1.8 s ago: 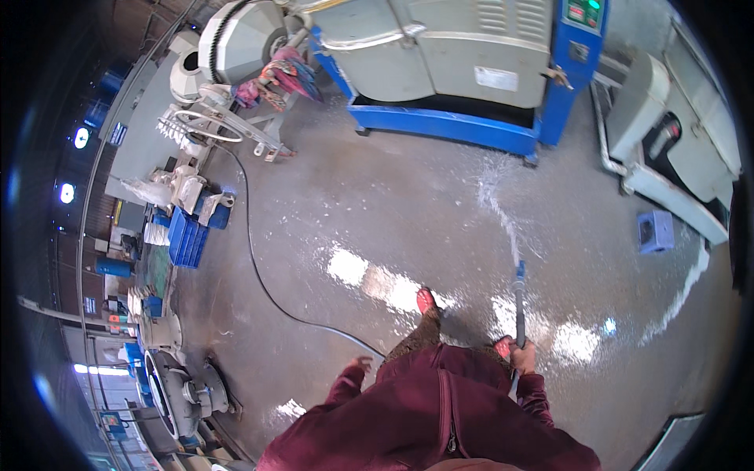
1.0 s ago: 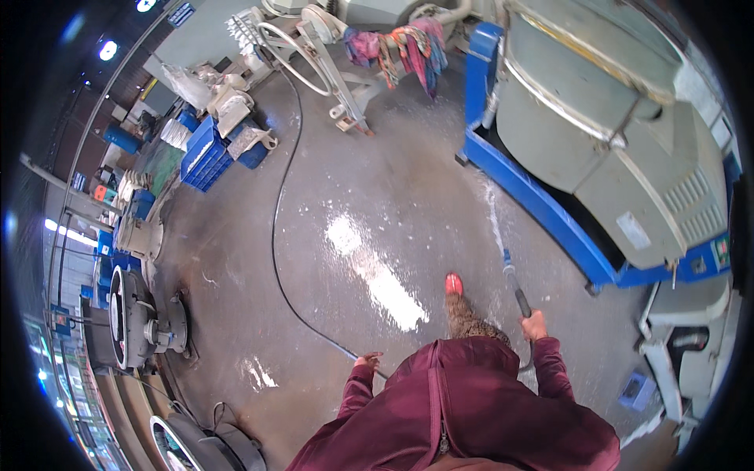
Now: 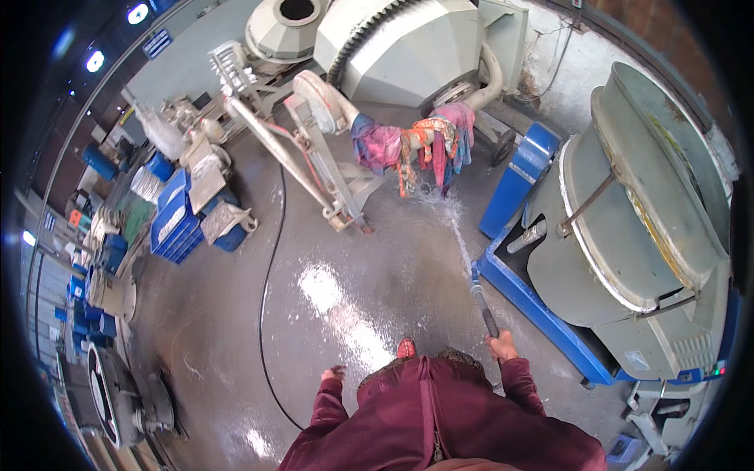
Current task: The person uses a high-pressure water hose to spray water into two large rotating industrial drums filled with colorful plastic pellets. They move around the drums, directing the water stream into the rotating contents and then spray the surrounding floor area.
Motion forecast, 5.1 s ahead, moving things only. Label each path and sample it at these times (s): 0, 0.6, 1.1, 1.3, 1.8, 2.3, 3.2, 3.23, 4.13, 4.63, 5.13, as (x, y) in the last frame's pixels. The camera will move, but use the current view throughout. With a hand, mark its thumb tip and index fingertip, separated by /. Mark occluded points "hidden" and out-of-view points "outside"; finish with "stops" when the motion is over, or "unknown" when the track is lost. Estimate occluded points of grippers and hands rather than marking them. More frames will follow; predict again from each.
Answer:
gray water hose with blue valve nozzle: (488, 318) (477, 195) (490, 116) (506, 105) (512, 103) (521, 107) (436, 190) (435, 193) (490, 351) (556, 432) outside
left hand: (340, 371)/(341, 366) (483, 196)/(477, 216) (494, 114)/(491, 122) (508, 97)/(505, 102) (512, 101)/(508, 101) (517, 104)/(514, 105) (435, 205)/(431, 205) (432, 209)/(428, 209) (474, 355)/(472, 348) (539, 438)/(542, 432) outside
right hand: (484, 338)/(487, 338) (495, 202)/(477, 205) (491, 182)/(474, 192) (491, 174)/(484, 185) (503, 145)/(505, 152) (507, 143)/(507, 154) (468, 243)/(468, 261) (465, 247)/(465, 263) (420, 409)/(404, 414) outside outside

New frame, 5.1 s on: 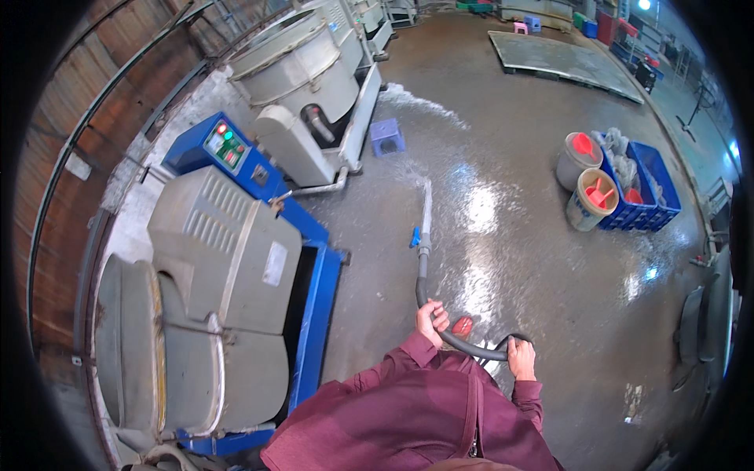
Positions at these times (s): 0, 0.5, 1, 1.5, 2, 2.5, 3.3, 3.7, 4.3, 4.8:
gray water hose with blue valve nozzle: (421, 288) (441, 162) (458, 119) (448, 134) (368, 161) (318, 148) (303, 134) (305, 140) (312, 152) (334, 187)
left hand: (438, 303)/(430, 305) (468, 162)/(460, 165) (485, 108)/(476, 110) (466, 118)/(459, 122) (382, 142)/(377, 150) (329, 124)/(323, 131) (308, 107)/(304, 112) (307, 111)/(304, 116) (312, 127)/(310, 132) (327, 165)/(330, 173)
right hand: (511, 340)/(511, 351) (540, 210)/(539, 204) (537, 164)/(537, 168) (525, 160)/(524, 164) (449, 153)/(451, 158) (396, 142)/(394, 145) (369, 126)/(365, 129) (371, 129)/(369, 133) (376, 132)/(374, 137) (371, 142)/(380, 142)

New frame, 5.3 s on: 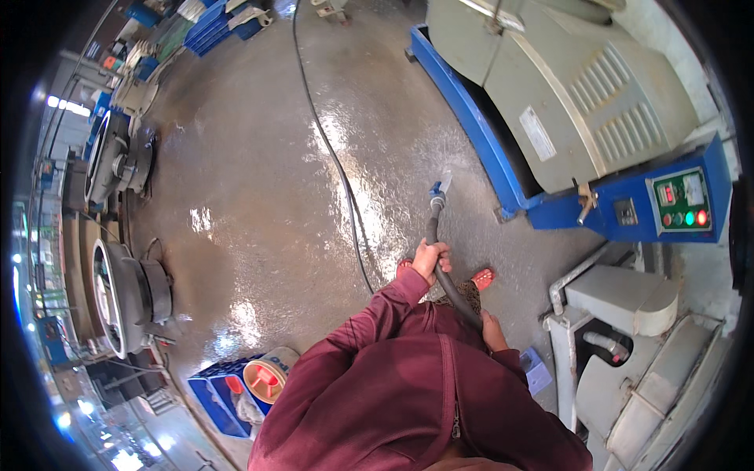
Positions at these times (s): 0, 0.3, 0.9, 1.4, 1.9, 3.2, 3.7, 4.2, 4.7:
gray water hose with blue valve nozzle: (432, 228) (377, 198) (340, 137) (324, 71) (313, 37) outside outside outside outside
left hand: (447, 247)/(438, 244) (394, 222)/(381, 213) (350, 147)/(337, 141) (332, 66)/(323, 67) (312, 29)/(309, 34) outside outside outside outside
right hand: (484, 313)/(480, 317) (457, 278)/(457, 278) (432, 202)/(434, 203) (403, 116)/(409, 126) (368, 68)/(373, 73) outside outside outside outside

